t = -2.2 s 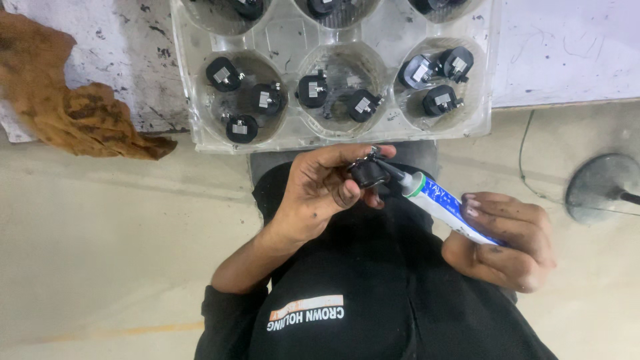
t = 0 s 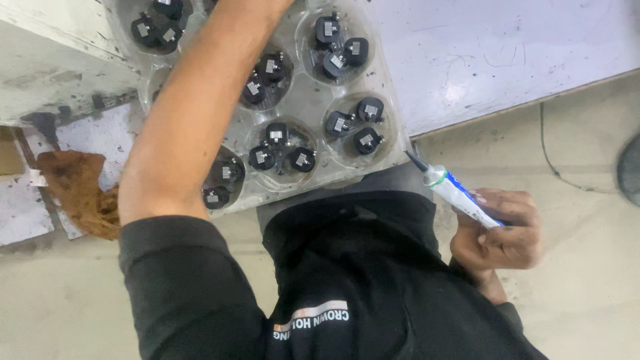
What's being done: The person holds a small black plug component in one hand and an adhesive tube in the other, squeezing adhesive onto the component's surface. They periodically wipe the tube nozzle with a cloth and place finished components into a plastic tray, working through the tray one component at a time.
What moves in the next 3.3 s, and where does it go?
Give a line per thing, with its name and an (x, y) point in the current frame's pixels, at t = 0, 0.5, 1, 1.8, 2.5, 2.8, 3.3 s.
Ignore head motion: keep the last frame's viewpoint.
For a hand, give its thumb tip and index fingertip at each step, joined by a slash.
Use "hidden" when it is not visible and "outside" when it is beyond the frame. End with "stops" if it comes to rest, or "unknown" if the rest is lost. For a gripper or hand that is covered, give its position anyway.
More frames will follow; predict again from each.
white and blue adhesive tube: (458, 196) (440, 201) (437, 205) (440, 201) (444, 200) (441, 199) (447, 199)
small black plug component: hidden (304, 172) (352, 181) (368, 175) (369, 171) (373, 170) (372, 181)
right hand: (468, 198)/(496, 229) (443, 208)/(480, 226) (456, 197)/(485, 224) (467, 197)/(490, 226) (466, 199)/(492, 226) (462, 198)/(491, 223) (483, 203)/(496, 220)

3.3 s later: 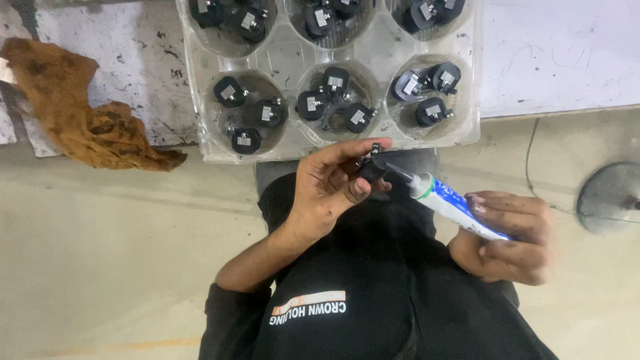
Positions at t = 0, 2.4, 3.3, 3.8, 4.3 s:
white and blue adhesive tube: (450, 204) (437, 163) (292, 178) (176, 156) (189, 164)
stained orange cloth: (78, 116) (78, 116) (104, 113) (149, 129) (174, 143)
left hand: (368, 183)/(374, 144) (189, 10)/outside (78, 129)/(66, 115) (145, 163)/(124, 145) (161, 165)/(163, 141)
right hand: (490, 218)/(498, 239) (446, 157)/(477, 194) (308, 184)/(334, 192) (198, 163)/(225, 172) (224, 161)/(229, 168)

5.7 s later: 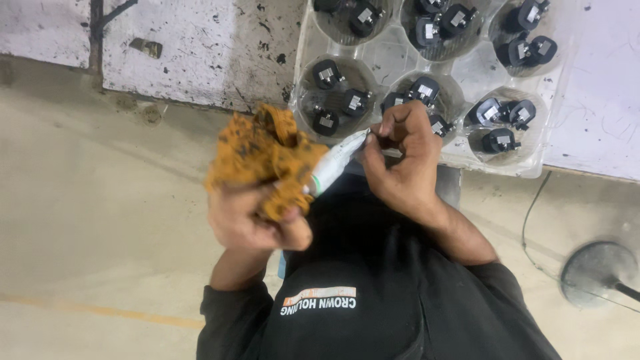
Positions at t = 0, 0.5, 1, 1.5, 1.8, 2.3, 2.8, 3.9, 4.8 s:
white and blue adhesive tube: (335, 164) (341, 170) (323, 175) (325, 176) (309, 169) (315, 164) (321, 164) (321, 169) (320, 177)
stained orange cloth: (266, 160) (273, 190) (254, 170) (250, 170) (252, 144) (272, 142) (284, 136) (287, 135) (286, 141)
left hand: (295, 200)/(274, 173) (312, 233)/(294, 225) (275, 210)/(256, 190) (258, 220)/(242, 184) (229, 171)/(223, 154) (244, 132)/(247, 127) (262, 132)/(264, 129) (266, 135)/(268, 136) (263, 143)/(266, 142)
right hand: (370, 136)/(387, 126) (368, 143)/(385, 129) (359, 156)/(386, 138) (365, 165)/(382, 138) (357, 180)/(375, 134) (355, 184)/(363, 183) (340, 190)/(338, 184) (338, 195)/(327, 190) (339, 207)/(341, 194)

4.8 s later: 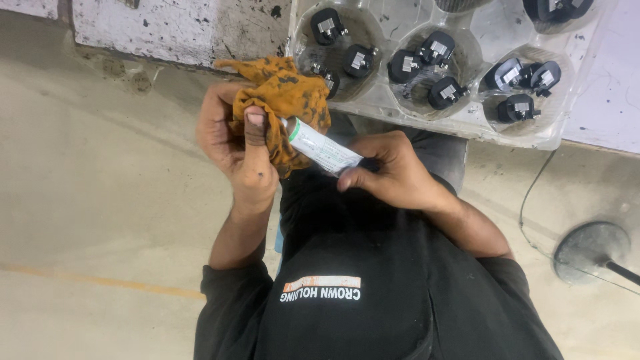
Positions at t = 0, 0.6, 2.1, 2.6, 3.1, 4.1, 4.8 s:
white and blue adhesive tube: (320, 148) (326, 149) (318, 148) (312, 149) (274, 188) (290, 164) (302, 180)
stained orange cloth: (282, 105) (284, 109) (275, 105) (273, 107) (267, 153) (271, 146) (296, 149)
left hand: (256, 107)/(260, 108) (268, 119)/(265, 109) (256, 119)/(253, 112) (242, 112)/(244, 106) (218, 137)/(219, 115) (238, 123)/(252, 132) (260, 122)/(279, 116)
right hand: (339, 182)/(341, 168) (342, 169)/(333, 165) (331, 178)/(329, 174) (324, 172)/(316, 176) (317, 228)/(306, 232) (325, 187)/(311, 191) (327, 206)/(308, 212)

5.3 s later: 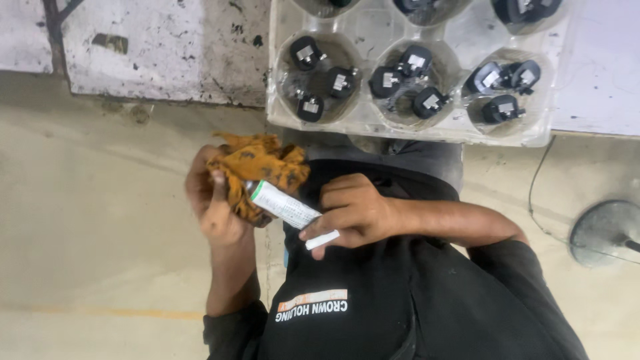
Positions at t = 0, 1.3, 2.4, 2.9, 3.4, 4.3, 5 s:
white and blue adhesive tube: (284, 206) (312, 175) (530, 162) (553, 176) (558, 169) (487, 182) (484, 186)
stained orange cloth: (258, 172) (253, 153) outside stops
left hand: (217, 171)/(226, 156) (242, 174)/(236, 165) unknown
right hand: (316, 252)/(304, 237) (332, 179)/(329, 173) (537, 180)/(543, 158) (557, 191)/(570, 174) (553, 185)/(579, 172) (496, 189)/(525, 188) (489, 193)/(517, 194)

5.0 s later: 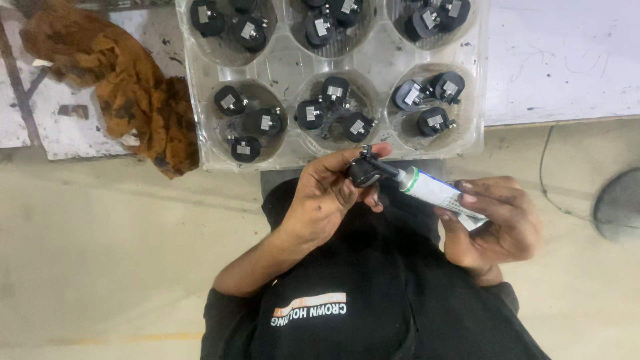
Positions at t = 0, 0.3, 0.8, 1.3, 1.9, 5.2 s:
white and blue adhesive tube: (436, 193) (434, 196) (499, 203) (437, 218) (433, 216) (520, 213)
left hand: (354, 185)/(372, 152) (349, 192)/(371, 158) (356, 191)/(355, 149) (358, 184)/(347, 152) (359, 189)/(357, 154) (405, 16)/outside
right hand: (443, 199)/(469, 198) (445, 203)/(469, 200) (500, 218)/(541, 207) (446, 228)/(487, 232) (434, 238)/(468, 231) (516, 229)/(549, 223)

